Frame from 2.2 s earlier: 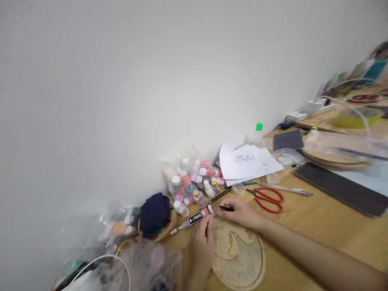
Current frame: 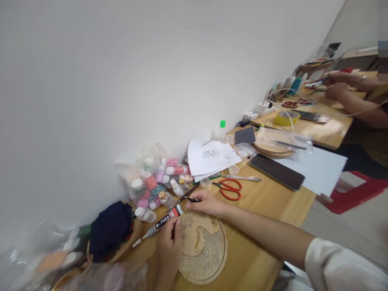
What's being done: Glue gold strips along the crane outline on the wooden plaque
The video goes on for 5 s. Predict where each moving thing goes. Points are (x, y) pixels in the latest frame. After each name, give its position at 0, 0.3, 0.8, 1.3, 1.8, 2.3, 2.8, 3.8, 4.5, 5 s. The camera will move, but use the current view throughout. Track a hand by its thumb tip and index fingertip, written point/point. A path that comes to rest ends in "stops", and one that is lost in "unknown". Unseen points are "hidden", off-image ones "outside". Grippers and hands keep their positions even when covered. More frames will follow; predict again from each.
left hand: (179, 221)/(182, 224) (179, 221)/(182, 226) (178, 221)/(183, 225) (179, 220)/(185, 224) (178, 220)/(183, 225) (179, 221)/(183, 231) (178, 221)/(181, 233) stops

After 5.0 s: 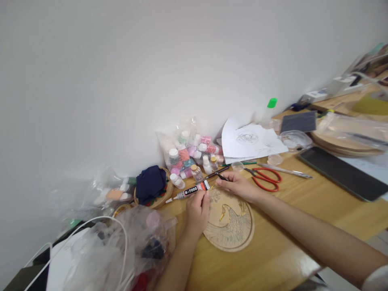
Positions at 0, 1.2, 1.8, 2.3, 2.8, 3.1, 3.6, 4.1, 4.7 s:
left hand: (206, 193)/(207, 205) (205, 194)/(207, 205) (205, 195)/(206, 207) (207, 194)/(208, 204) (206, 193)/(211, 194) stops
right hand: (215, 181)/(222, 186) (214, 182)/(224, 187) (214, 182)/(223, 188) (212, 187)/(223, 192) (213, 185)/(218, 191) (213, 185)/(219, 190) (214, 187)/(215, 189) stops

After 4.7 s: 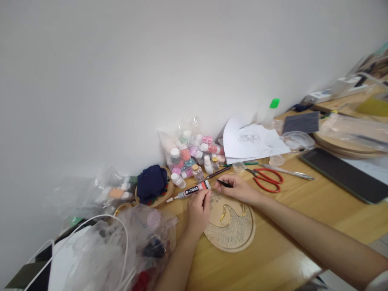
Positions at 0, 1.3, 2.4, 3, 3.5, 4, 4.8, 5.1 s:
right hand: (215, 189)/(216, 190) (216, 189)/(216, 189) (213, 190)/(210, 191) (213, 190)/(214, 195) (214, 190)/(215, 196) stops

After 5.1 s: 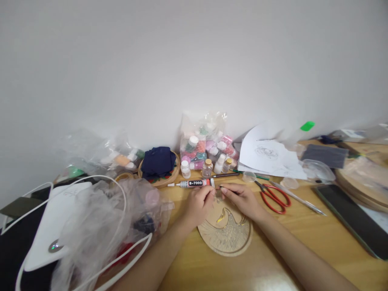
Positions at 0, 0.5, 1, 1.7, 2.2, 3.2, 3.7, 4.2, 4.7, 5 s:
right hand: (221, 190)/(221, 198) (221, 189)/(215, 191) (223, 189)/(216, 190) (225, 190)/(218, 186) (225, 190)/(217, 186) (222, 188)/(218, 186) (224, 187)/(224, 193) (221, 189)/(224, 195) (220, 192)/(222, 197) (221, 191)/(219, 195)

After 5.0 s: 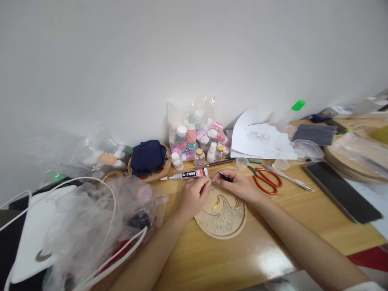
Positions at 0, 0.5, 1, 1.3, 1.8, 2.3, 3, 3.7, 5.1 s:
right hand: (214, 180)/(213, 183) (214, 180)/(212, 183) (213, 180)/(215, 185) (213, 180)/(215, 184) (214, 177)/(216, 182) (213, 180)/(215, 182) (215, 178)/(213, 178) (213, 180)/(210, 183) (214, 180)/(215, 191)

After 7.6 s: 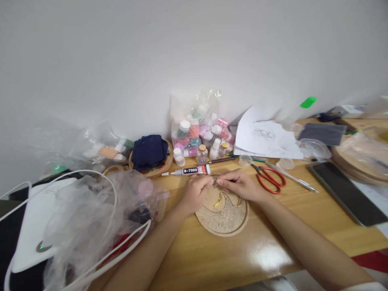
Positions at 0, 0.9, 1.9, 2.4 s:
left hand: (211, 180)/(211, 191) (212, 180)/(217, 181) stops

